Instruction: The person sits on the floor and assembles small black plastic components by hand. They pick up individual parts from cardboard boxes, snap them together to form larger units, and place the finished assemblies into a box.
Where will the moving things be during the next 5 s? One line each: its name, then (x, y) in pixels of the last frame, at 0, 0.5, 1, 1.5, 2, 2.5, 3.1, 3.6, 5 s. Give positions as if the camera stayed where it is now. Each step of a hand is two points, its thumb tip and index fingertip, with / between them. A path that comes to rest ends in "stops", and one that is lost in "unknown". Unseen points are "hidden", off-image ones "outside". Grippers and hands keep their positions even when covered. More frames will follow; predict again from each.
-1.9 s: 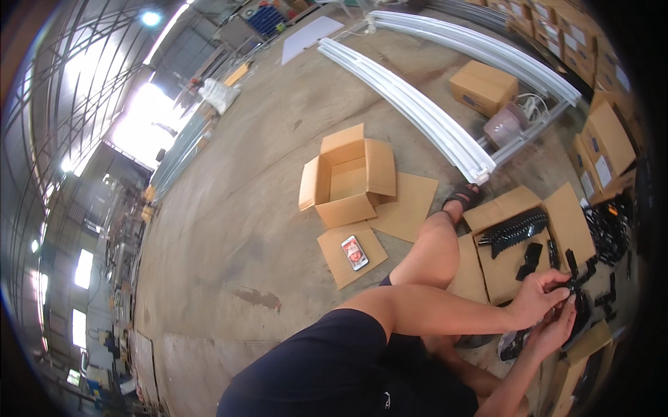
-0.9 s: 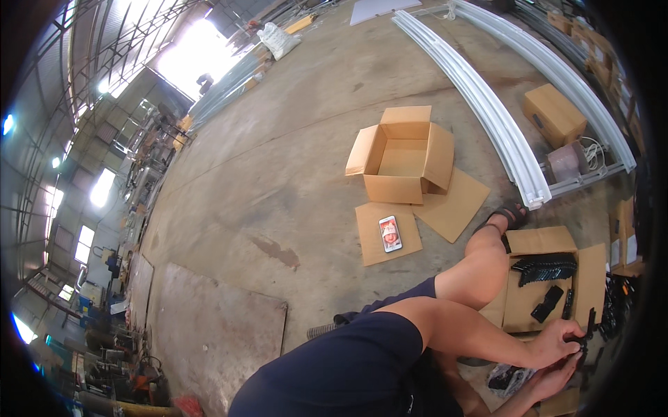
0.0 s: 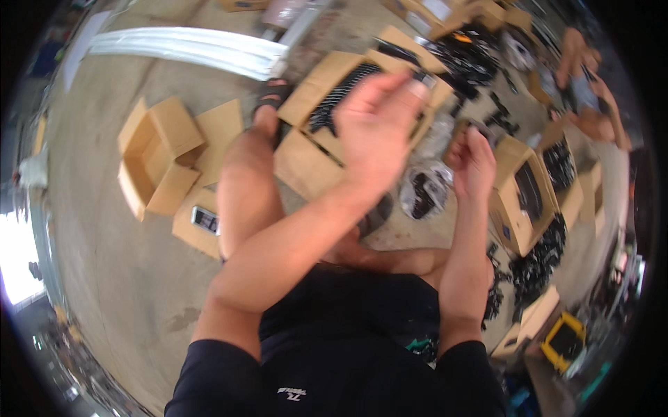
black T-shaped joint assembly: (421, 80) (335, 36) (367, 45) (397, 90) (443, 114) (449, 120) stops
left hand: (415, 91)/(408, 76) (322, 46)/(328, 40) (378, 62)/(374, 52) (387, 101)/(386, 93) (432, 130)/(431, 119) (440, 139)/(437, 121) (439, 143)/(434, 124) (443, 142)/(439, 125) (442, 142)/(441, 127)
right hand: (468, 132)/(461, 134) (416, 190)/(419, 190) (424, 181)/(428, 182) (430, 125)/(426, 116) (455, 134)/(445, 128) (463, 137)/(446, 129) (462, 138)/(448, 132) (467, 139)/(455, 133) (464, 143)/(453, 138)

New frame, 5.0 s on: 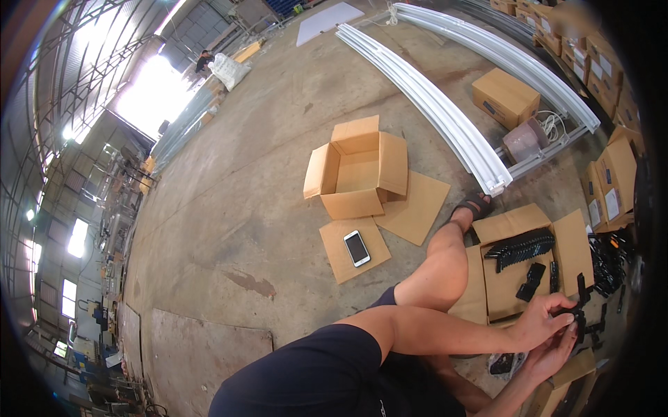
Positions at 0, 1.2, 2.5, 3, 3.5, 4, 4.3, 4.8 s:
black T-shaped joint assembly: (577, 310) (580, 307) (576, 322) (577, 325) stops
left hand: (567, 319)/(572, 307) (567, 310)/(574, 298) (564, 322)/(573, 312) (564, 328)/(574, 314) stops
right hand: (574, 328)/(571, 321) (574, 323)/(579, 318) (569, 336)/(576, 330) (571, 339)/(577, 333) stops

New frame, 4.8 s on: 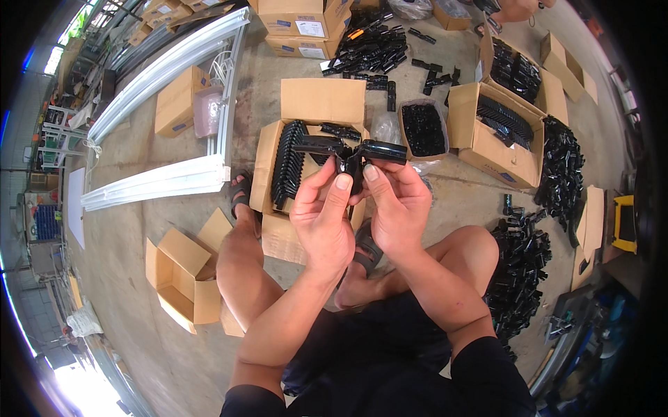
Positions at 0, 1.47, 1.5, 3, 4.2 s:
black T-shaped joint assembly: (351, 157) (353, 159) (352, 159) (353, 154) (337, 180)
left hand: (340, 183)/(333, 159) (344, 187)/(336, 162) (344, 186)/(335, 162) (347, 180)/(337, 157) (317, 179)/(340, 176)
right hand: (369, 170)/(369, 153) (366, 172)/(370, 155) (366, 171)/(369, 154) (368, 166)/(369, 153) (364, 187)/(353, 153)

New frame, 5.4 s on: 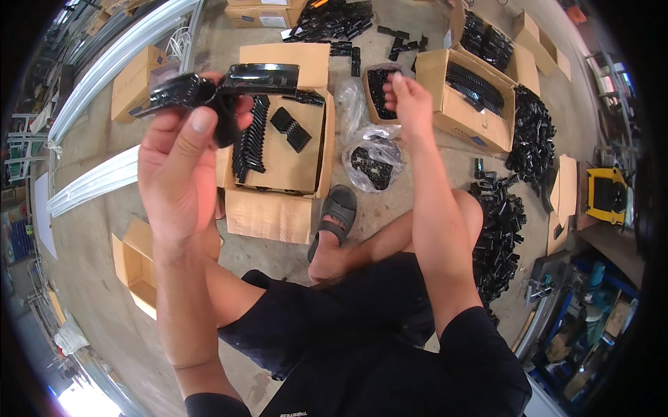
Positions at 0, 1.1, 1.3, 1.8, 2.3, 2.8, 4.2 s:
black T-shaped joint assembly: (217, 96) (252, 139) (258, 124) (256, 118) (246, 111) (265, 110) (307, 108)
small stack of black clamp pieces: (291, 129) (279, 126) (295, 108) (313, 136) hidden hidden (256, 127)
left hand: (205, 115)/(213, 85) (243, 144)/(249, 137) (240, 130)/(252, 117) (241, 120)/(253, 105) (226, 114)/(243, 99) (254, 107)/(262, 100) (311, 124)/(307, 99)
right hand: (392, 76)/(383, 80) (294, 135)/(295, 135) (310, 109)/(303, 106) (313, 130)/(313, 132) (306, 154)/(307, 146) (305, 160)/(304, 155) (337, 122)/(337, 99)

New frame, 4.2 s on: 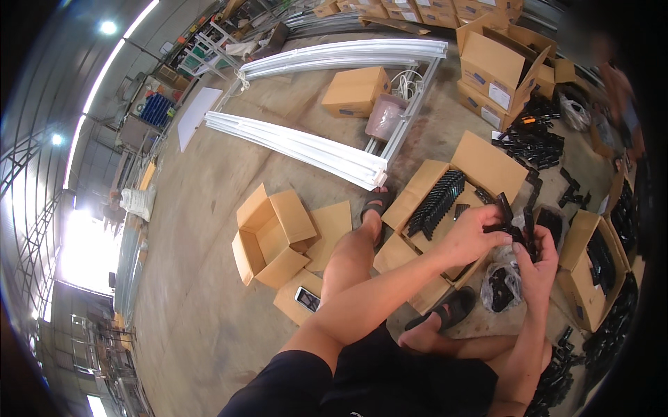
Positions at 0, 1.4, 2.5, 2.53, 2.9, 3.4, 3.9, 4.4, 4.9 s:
black T-shaped joint assembly: (509, 226) (506, 238) (503, 235) (503, 235) (501, 235) (501, 231) (499, 294) (469, 360) (519, 254)
black joint half-shell: (529, 229) (547, 219) (506, 224) (507, 224) (511, 223) hidden hidden hidden hidden
left hand: (507, 239)/(512, 220) (501, 240)/(507, 225) (504, 243)/(508, 230) (503, 242)/(508, 229) (499, 221)/(504, 226) (503, 231)/(508, 221) (486, 306)/(502, 296) (450, 360)/(468, 357) (511, 268)/(520, 244)
right hand: (518, 247)/(526, 231) (539, 236)/(537, 228) (515, 241)/(516, 223) (515, 241)/(518, 223) (512, 241)/(518, 224) (506, 248)/(516, 229) (530, 286)/(518, 256) (491, 377)/(473, 344) (525, 264)/(535, 243)

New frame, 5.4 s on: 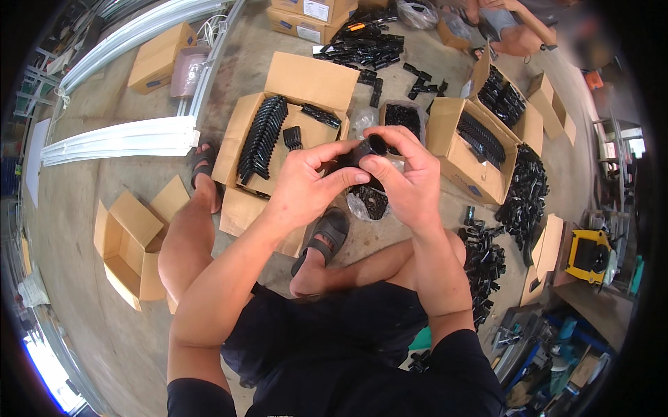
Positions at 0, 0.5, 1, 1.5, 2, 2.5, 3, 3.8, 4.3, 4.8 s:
black T-shaped joint assembly: (362, 157) (339, 153) (315, 174) (322, 175) (323, 130) (310, 144) (301, 151) (309, 147) (310, 145) (311, 142)
left hand: (361, 176)/(361, 152) (337, 157)/(338, 141) (309, 172)/(314, 164) (321, 172)/(320, 171) (325, 133)/(321, 134) (315, 159)/(303, 142) (301, 163)/(295, 147) (307, 158)/(303, 143) (312, 155)/(304, 140) (312, 154)/(305, 137)
right hand: (364, 162)/(370, 136) (385, 119)/(372, 122) (397, 139)/(400, 138) (395, 135)/(394, 133) (415, 102)/(412, 99) (337, 140)/(335, 128) (312, 159)/(303, 147) (315, 151)/(312, 141) (322, 139)/(323, 130) (319, 146)/(316, 135)

